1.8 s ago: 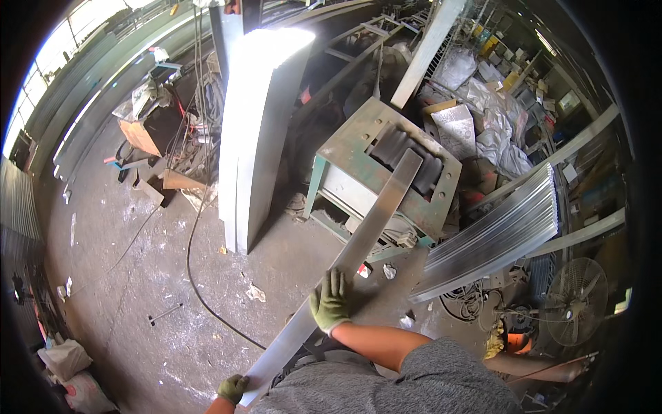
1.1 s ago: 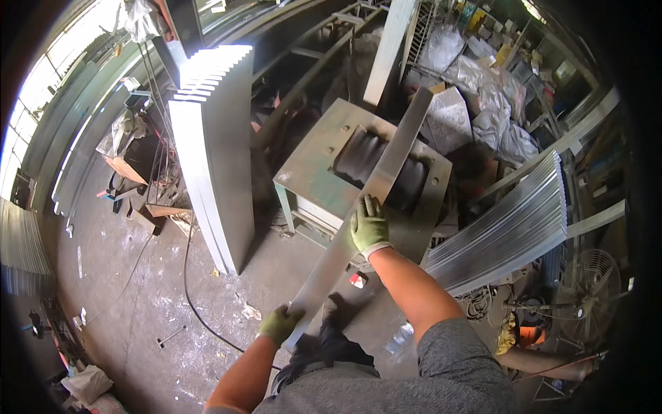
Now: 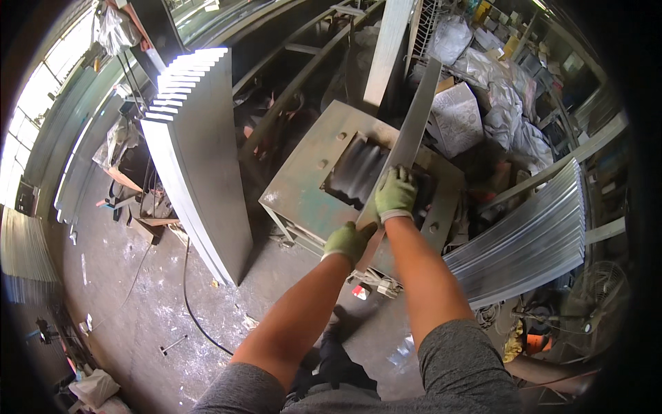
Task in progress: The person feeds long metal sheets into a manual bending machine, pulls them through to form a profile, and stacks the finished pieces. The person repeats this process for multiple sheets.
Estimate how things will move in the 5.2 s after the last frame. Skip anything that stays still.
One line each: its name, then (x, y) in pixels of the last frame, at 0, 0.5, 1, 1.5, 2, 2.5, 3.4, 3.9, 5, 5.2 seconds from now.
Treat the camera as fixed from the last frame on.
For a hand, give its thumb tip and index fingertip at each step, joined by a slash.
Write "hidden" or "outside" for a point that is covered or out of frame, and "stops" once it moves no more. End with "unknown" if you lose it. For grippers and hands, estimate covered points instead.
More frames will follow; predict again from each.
long flat silver metal strip: (398, 169) (386, 193) (391, 184) (392, 181) (388, 199) (361, 253) (333, 298) (364, 237) (341, 281) (327, 303)
left hand: (376, 233)/(356, 233) (356, 274)/(350, 272) (362, 256)/(347, 254) (345, 276)/(328, 281) (338, 306)/(323, 312) (307, 353)/(298, 352) (264, 386)/(265, 385) (299, 366)/(286, 342) (270, 397)/(266, 385) (255, 406)/(254, 396)
right hand: (384, 179)/(389, 172) (370, 213)/(376, 199) (374, 196)/(379, 189) (376, 194)/(380, 190) (376, 198)/(382, 188) (349, 258)/(357, 241) (329, 318)/(346, 304) (337, 253)/(338, 255) (311, 308)/(328, 304) (289, 340)/(309, 335)

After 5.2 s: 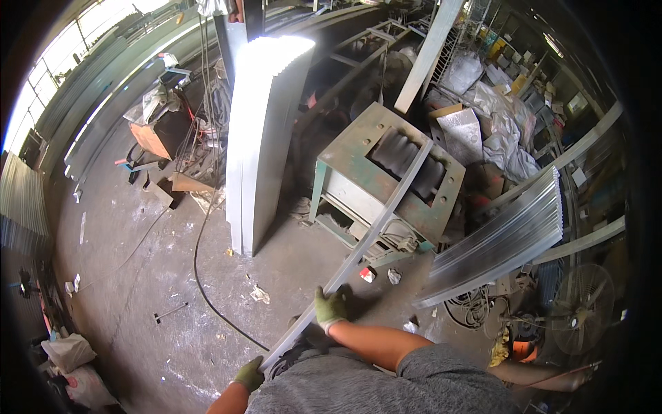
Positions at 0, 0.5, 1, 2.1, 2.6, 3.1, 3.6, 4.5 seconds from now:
long flat silver metal strip: (353, 259) (358, 239) (412, 157) (396, 180) (350, 258) (377, 219) (395, 201) (363, 247)
left hand: (263, 369)/(263, 358) (274, 355)/(269, 345) (357, 238)/(347, 240) (322, 287)/(315, 284) (253, 364)/(255, 363) (302, 320)/(293, 317) (342, 277)/(331, 287) (283, 338)/(281, 343)
right hand: (318, 288)/(334, 288) (327, 264)/(335, 273) (376, 281)/(379, 271) (372, 257)/(370, 256) (337, 268)/(346, 263) (377, 192)/(397, 189) (399, 168)/(406, 163) (355, 235)/(369, 222)

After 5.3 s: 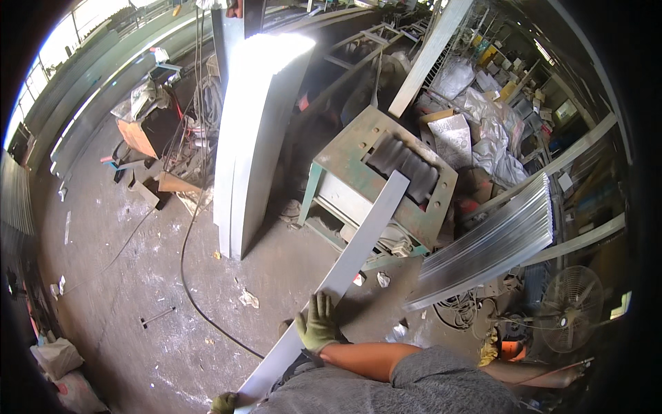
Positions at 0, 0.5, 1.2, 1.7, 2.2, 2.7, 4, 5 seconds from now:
long flat silver metal strip: (333, 287) (362, 244) (413, 164) (413, 163) (417, 160) (405, 180) (409, 171) (371, 233)
left hand: (236, 393)/(236, 396) (290, 342)/(277, 342) (387, 213)/(369, 215) (379, 229)/(362, 233) (398, 202)/(380, 205) (367, 244)/(351, 250) (375, 235)/(356, 243) (316, 316)/(302, 316)
right hand: (298, 314)/(315, 294) (355, 237)/(371, 217) (395, 201)/(400, 191) (393, 182)/(394, 177) (400, 161)/(401, 162) (375, 202)/(377, 196) (392, 162)/(393, 158) (339, 236)/(344, 239)

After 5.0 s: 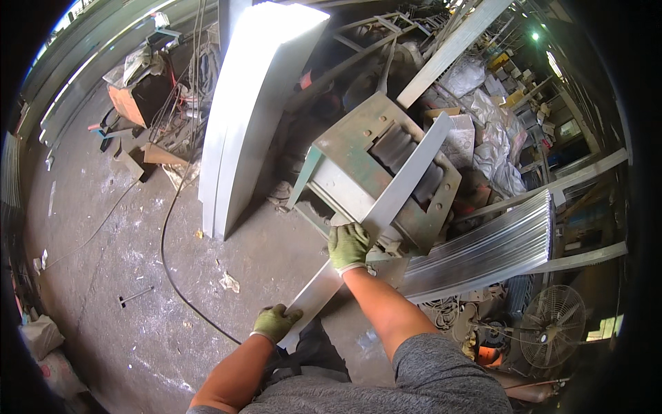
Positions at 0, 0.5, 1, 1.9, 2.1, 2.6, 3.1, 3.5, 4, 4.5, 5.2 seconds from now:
long flat silver metal strip: (367, 230) (319, 281) (347, 258) (334, 223) (285, 272) (332, 263) (362, 232) (388, 209) (358, 241) (329, 275) (376, 207)
left hand: (301, 313)/(285, 310) (236, 371)/(226, 371) (199, 356)/(194, 351) (166, 324)/(151, 315) (117, 332)/(84, 323) (207, 364)/(195, 341) (279, 324)/(272, 320) (318, 299)/(309, 292) (276, 341)/(270, 332) (241, 370)/(238, 361) (304, 298)/(296, 294)
right hand: (333, 230)/(337, 233) (265, 308)/(268, 299) (378, 243)/(348, 229) (337, 254)/(342, 238) (308, 282)/(298, 261) (309, 289)/(303, 281) (360, 239)/(355, 231) (392, 208)/(385, 203) (346, 253)/(341, 247) (309, 298)/(307, 294) (372, 219)/(363, 202)

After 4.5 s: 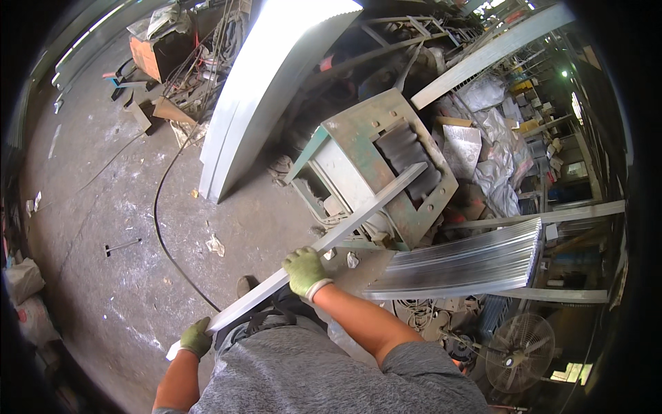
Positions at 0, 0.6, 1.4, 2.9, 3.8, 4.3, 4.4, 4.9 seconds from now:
long flat silver metal strip: (313, 252) (370, 195) (378, 201) (335, 226) (326, 235) (377, 198) (378, 195) (357, 209)
left hand: (213, 332)/(211, 322) (286, 269)/(278, 265) (324, 248)/(307, 255) (241, 287)/(237, 291) (217, 306)/(214, 309) (293, 283)/(289, 263) (290, 276)/(290, 258) (260, 297)/(262, 284)
right hand: (291, 270)/(289, 266) (364, 206)/(358, 188) (372, 173)/(377, 182) (305, 222)/(311, 230) (274, 271)/(276, 262) (346, 194)/(353, 206) (344, 192)/(351, 205) (306, 219)/(315, 231)

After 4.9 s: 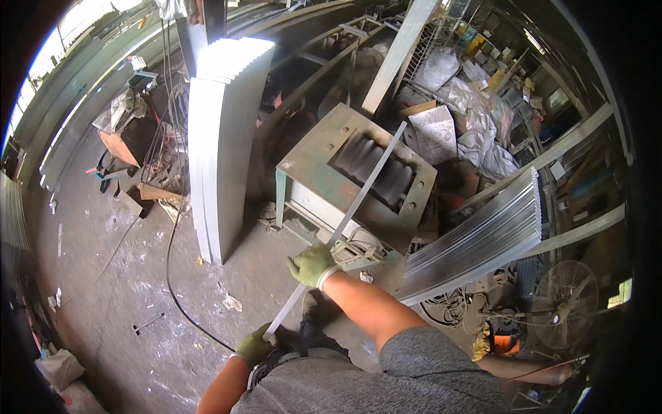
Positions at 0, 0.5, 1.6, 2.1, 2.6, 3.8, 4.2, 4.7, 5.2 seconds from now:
long flat silver metal strip: (336, 234) (314, 278) (338, 235) (352, 222) (329, 249) (340, 231) (321, 250) (294, 275) (313, 267)
left hand: (272, 340)/(272, 328) (252, 380)/(245, 367) (274, 341)/(267, 339) (317, 283)/(304, 287) (285, 316)/(275, 321) (294, 288)/(285, 297) (249, 335)/(246, 340) (214, 366)/(214, 370) (209, 360)/(204, 350)
right hand: (289, 259)/(303, 267) (259, 320)/(271, 324) (287, 266)/(296, 267) (332, 199)/(341, 208) (303, 236)/(315, 244) (320, 212)/(329, 219) (274, 273)/(287, 282) (272, 289)/(280, 272) (332, 252)/(328, 248)

